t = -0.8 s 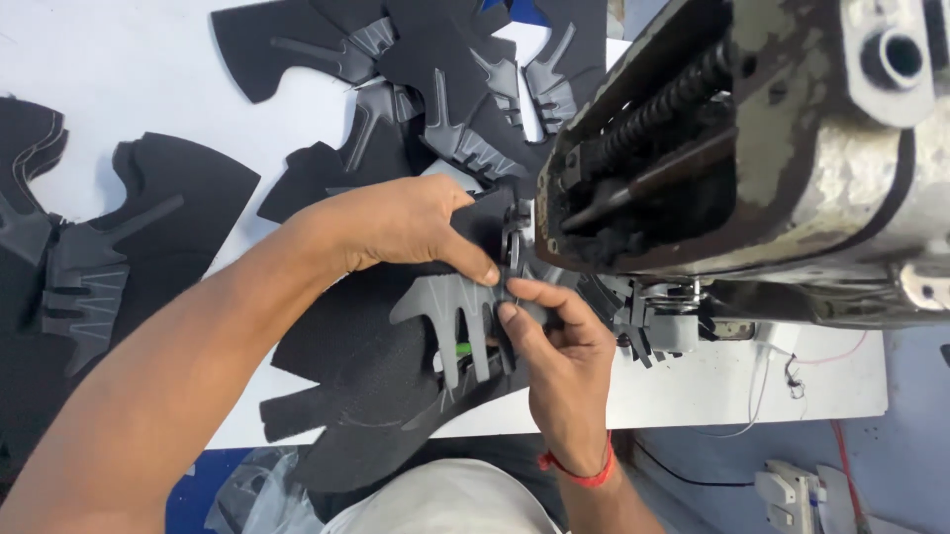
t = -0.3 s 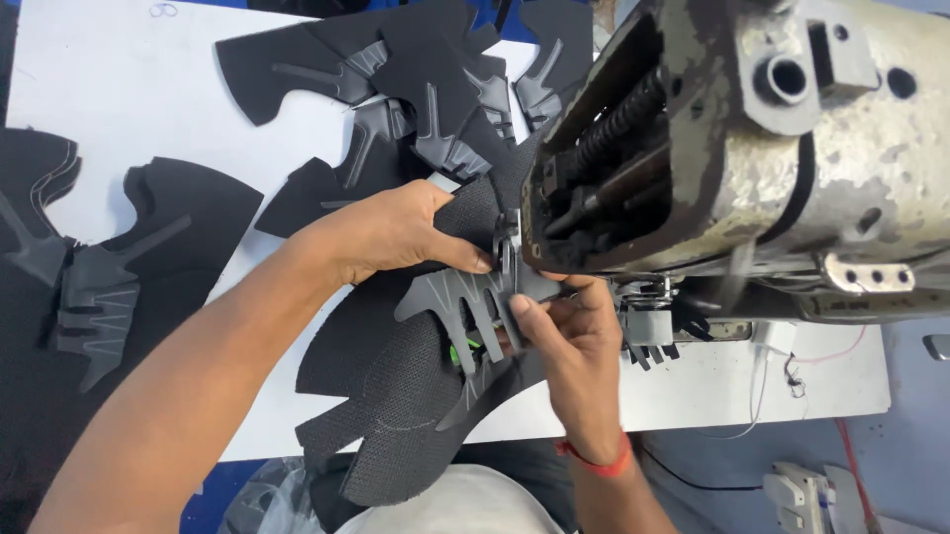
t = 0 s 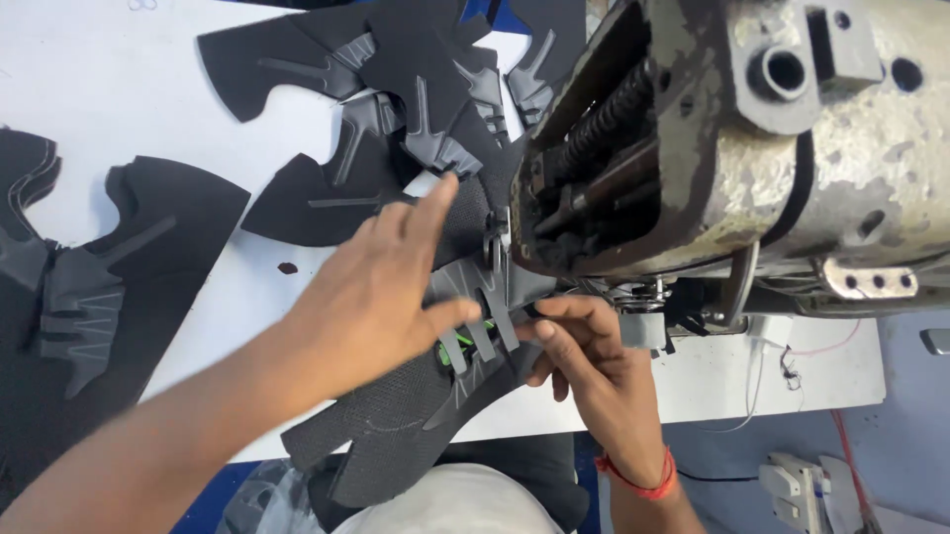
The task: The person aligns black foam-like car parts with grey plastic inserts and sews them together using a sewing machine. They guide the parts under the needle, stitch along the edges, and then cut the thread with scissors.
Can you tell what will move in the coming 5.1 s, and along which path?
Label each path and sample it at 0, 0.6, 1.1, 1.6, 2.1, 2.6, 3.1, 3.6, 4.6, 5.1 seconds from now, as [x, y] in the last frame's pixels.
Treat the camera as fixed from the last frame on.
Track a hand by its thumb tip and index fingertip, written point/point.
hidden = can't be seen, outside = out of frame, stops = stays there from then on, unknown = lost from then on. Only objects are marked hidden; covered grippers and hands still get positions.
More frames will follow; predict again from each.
black fabric panel with grey plastic inserts: [472, 309] [462, 327] [462, 329] [462, 331] [463, 329] [464, 321] [466, 324] [463, 324] [468, 309] [457, 285]
left hand: [474, 313]/[440, 185] [466, 306]/[448, 202] [468, 301]/[448, 205] [466, 298]/[445, 203] [469, 300]/[445, 205] [485, 301]/[451, 206] [486, 307]/[451, 207] [488, 309]/[449, 203] [490, 296]/[455, 193] [481, 289]/[462, 167]
right hand: [553, 327]/[548, 307] [505, 308]/[491, 280] [507, 341]/[489, 305] [507, 314]/[499, 302] [508, 304]/[503, 302] [531, 322]/[519, 303] [526, 320]/[527, 283] [528, 316]/[529, 281] [532, 302]/[532, 269] [526, 286]/[524, 257]

